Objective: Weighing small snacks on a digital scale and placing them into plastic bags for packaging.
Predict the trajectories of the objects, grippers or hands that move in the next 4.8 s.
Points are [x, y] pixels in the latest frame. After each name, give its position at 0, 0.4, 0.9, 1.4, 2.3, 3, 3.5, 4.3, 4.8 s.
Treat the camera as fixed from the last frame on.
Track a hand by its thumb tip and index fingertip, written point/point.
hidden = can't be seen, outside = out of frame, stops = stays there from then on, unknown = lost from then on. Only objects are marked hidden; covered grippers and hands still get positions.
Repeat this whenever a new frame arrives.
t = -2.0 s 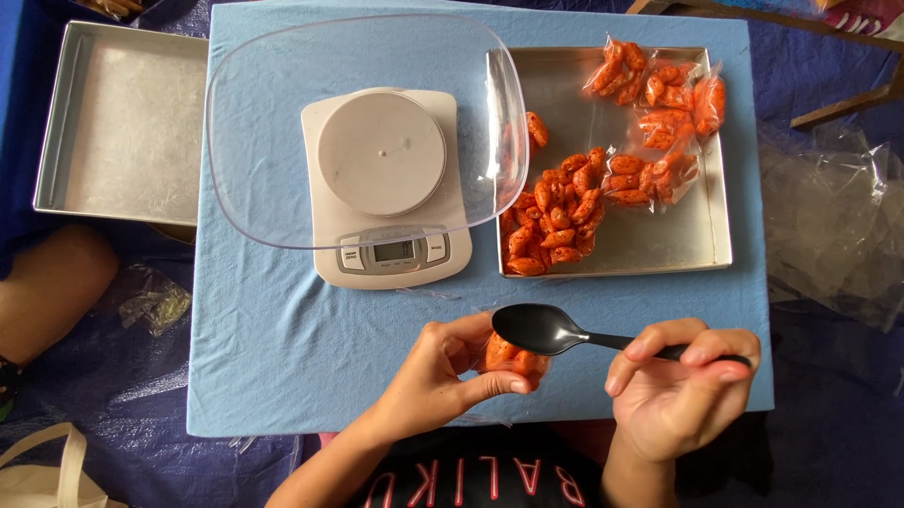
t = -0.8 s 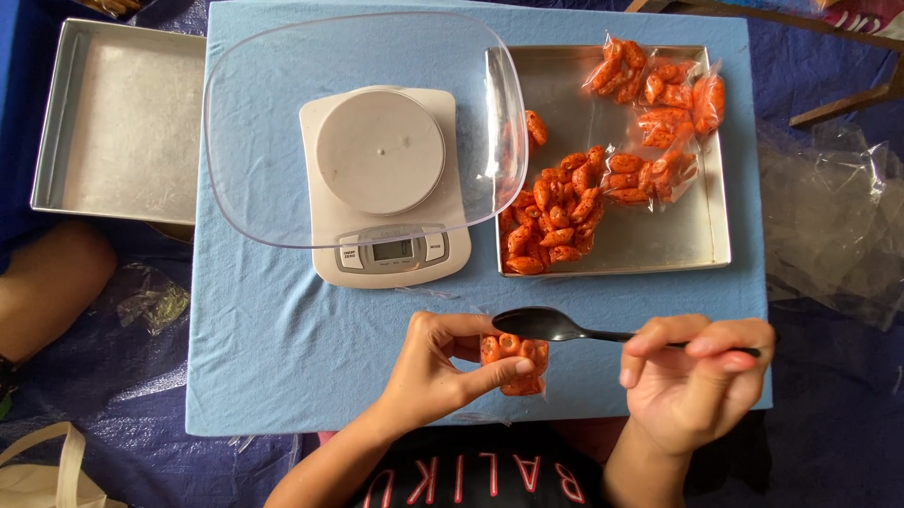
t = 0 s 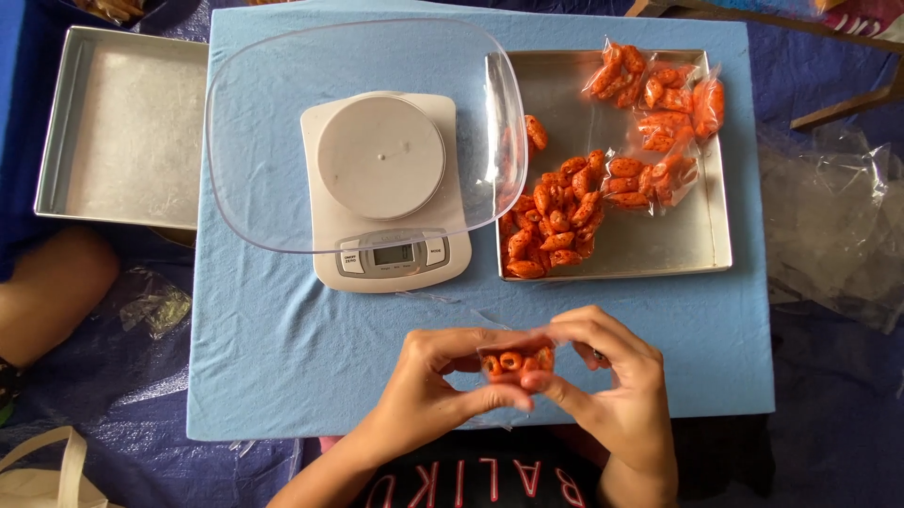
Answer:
black plastic spoon: [599, 357] [593, 353] [607, 363] [636, 353] [597, 357] [610, 356] [610, 356] [626, 369] [591, 402]
small clear bag of orange snacks: [516, 364] [512, 370] [505, 384] [476, 346] [375, 147] [375, 147] [375, 147] [401, 183] [517, 395]
left hand: [530, 406]/[539, 333] [516, 370]/[528, 354] [514, 373]/[518, 361] [461, 341]/[470, 323] [358, 102]/[329, 119] [321, 97]/[290, 94] [329, 111]/[304, 119] [363, 178]/[360, 179] [491, 401]/[499, 389]
right hand: [523, 380]/[539, 334] [523, 364]/[527, 352] [527, 365]/[533, 365] [551, 353]/[560, 324] [531, 336]/[537, 315] [546, 329]/[549, 313] [547, 327]/[550, 313] [550, 345]/[572, 308] [503, 412]/[514, 388]

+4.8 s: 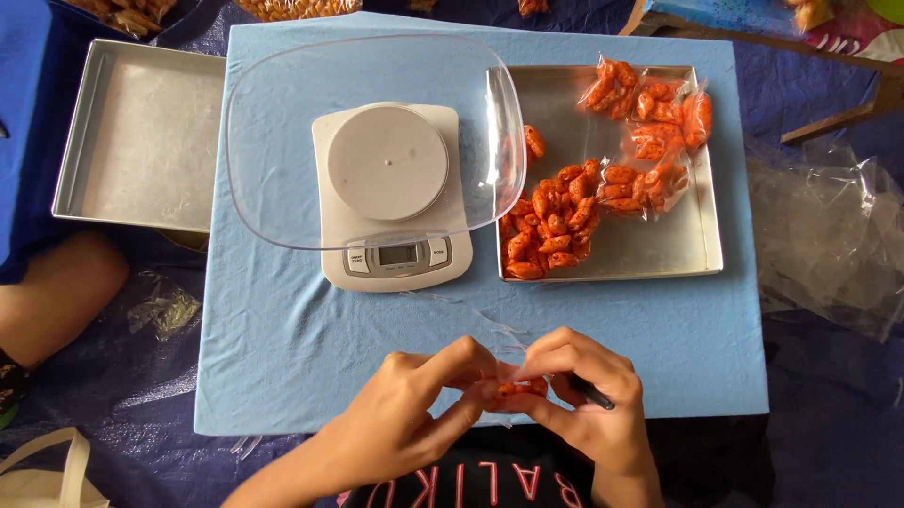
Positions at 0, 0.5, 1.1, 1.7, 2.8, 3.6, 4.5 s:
black plastic spoon: [588, 391] [598, 391] [610, 385] [597, 387] [597, 349] [575, 410] [580, 381]
small clear bag of orange snacks: [517, 388] [503, 380] [507, 373] [499, 375] [425, 320] [387, 320] [384, 316]
thin clear plastic strips: [503, 342] [503, 342] [503, 342] [503, 342] [503, 342] [492, 447] [481, 442]
left hand: [493, 387]/[500, 377] [526, 401]/[530, 355] [518, 370]/[535, 348] [525, 377]/[532, 346] [431, 321]/[436, 291] [387, 320]/[389, 292] [381, 316]/[383, 290]
right hand: [504, 401]/[514, 379] [522, 376]/[530, 372] [547, 347]/[561, 342] [525, 359]/[521, 343] [546, 330]/[539, 314] [524, 426]/[508, 414] [540, 367]/[522, 361]

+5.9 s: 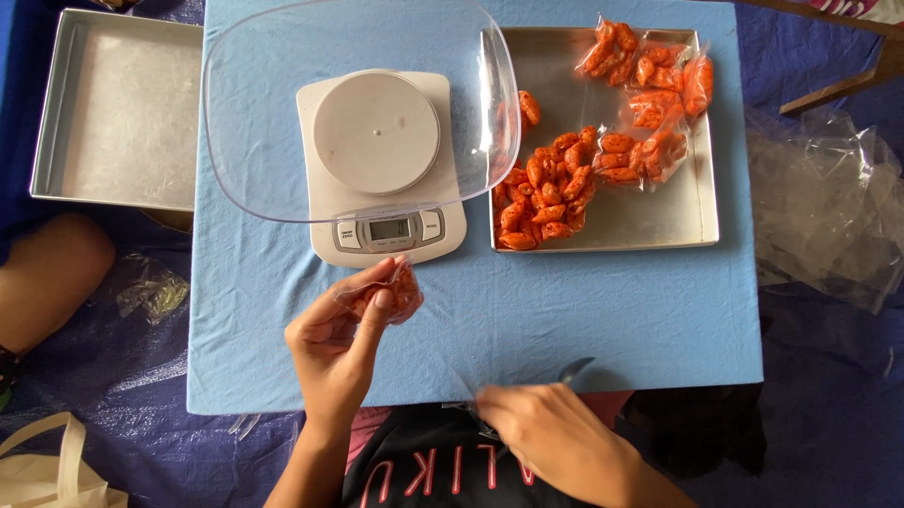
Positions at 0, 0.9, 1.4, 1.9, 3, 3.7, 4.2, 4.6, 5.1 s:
black plastic spoon: [554, 391] [583, 391] [603, 359] [622, 359] [638, 383] [621, 368] [617, 362] [622, 357] [672, 315]
small clear bag of orange snacks: [386, 294] [466, 331] [495, 359] [515, 382] [531, 418] [531, 391] [530, 404] [528, 388] [709, 195]
left hand: [387, 295]/[389, 264] [467, 332]/[471, 280] [508, 362]/[511, 339] [493, 356]/[506, 341] [495, 422]/[508, 420] [506, 406]/[501, 391] [490, 387]/[483, 394] [477, 353]/[456, 355] [436, 321]/[413, 304]
right hand: [497, 420]/[492, 426] [495, 417]/[506, 389] [527, 341]/[529, 337] [545, 343]/[552, 348] [599, 389]/[568, 411] [555, 389]/[541, 376] [575, 390]/[547, 383] [572, 373]/[546, 368] [683, 229]/[719, 209]

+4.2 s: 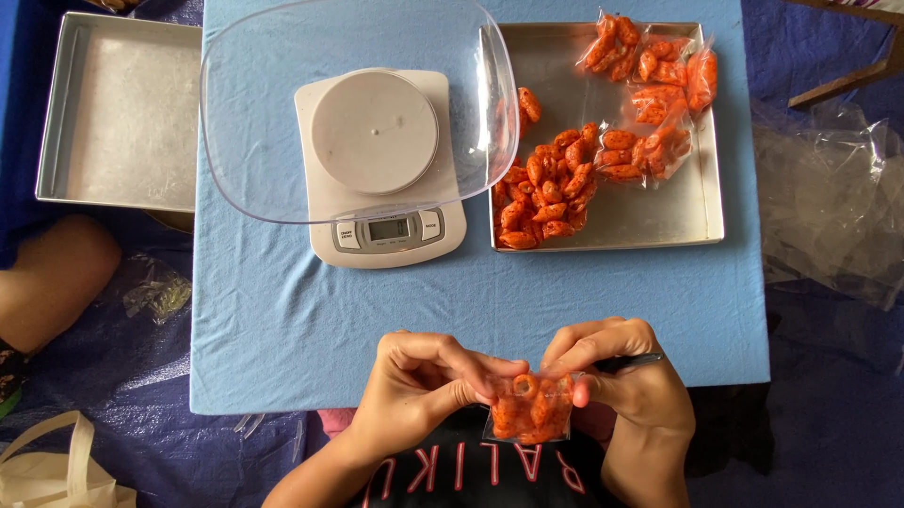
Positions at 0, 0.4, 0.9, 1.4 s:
black plastic spoon: [619, 363] [623, 357] [675, 314] [718, 279]
small clear bag of orange snacks: [530, 406] [528, 390] [714, 192] [687, 176]
left hand: [489, 388]/[482, 396] [476, 355]/[456, 356] [435, 322]/[412, 305] [422, 329]/[414, 323]
right hand: [575, 392]/[548, 384] [572, 375]/[547, 368] [687, 227]/[724, 206] [682, 237]/[693, 204]

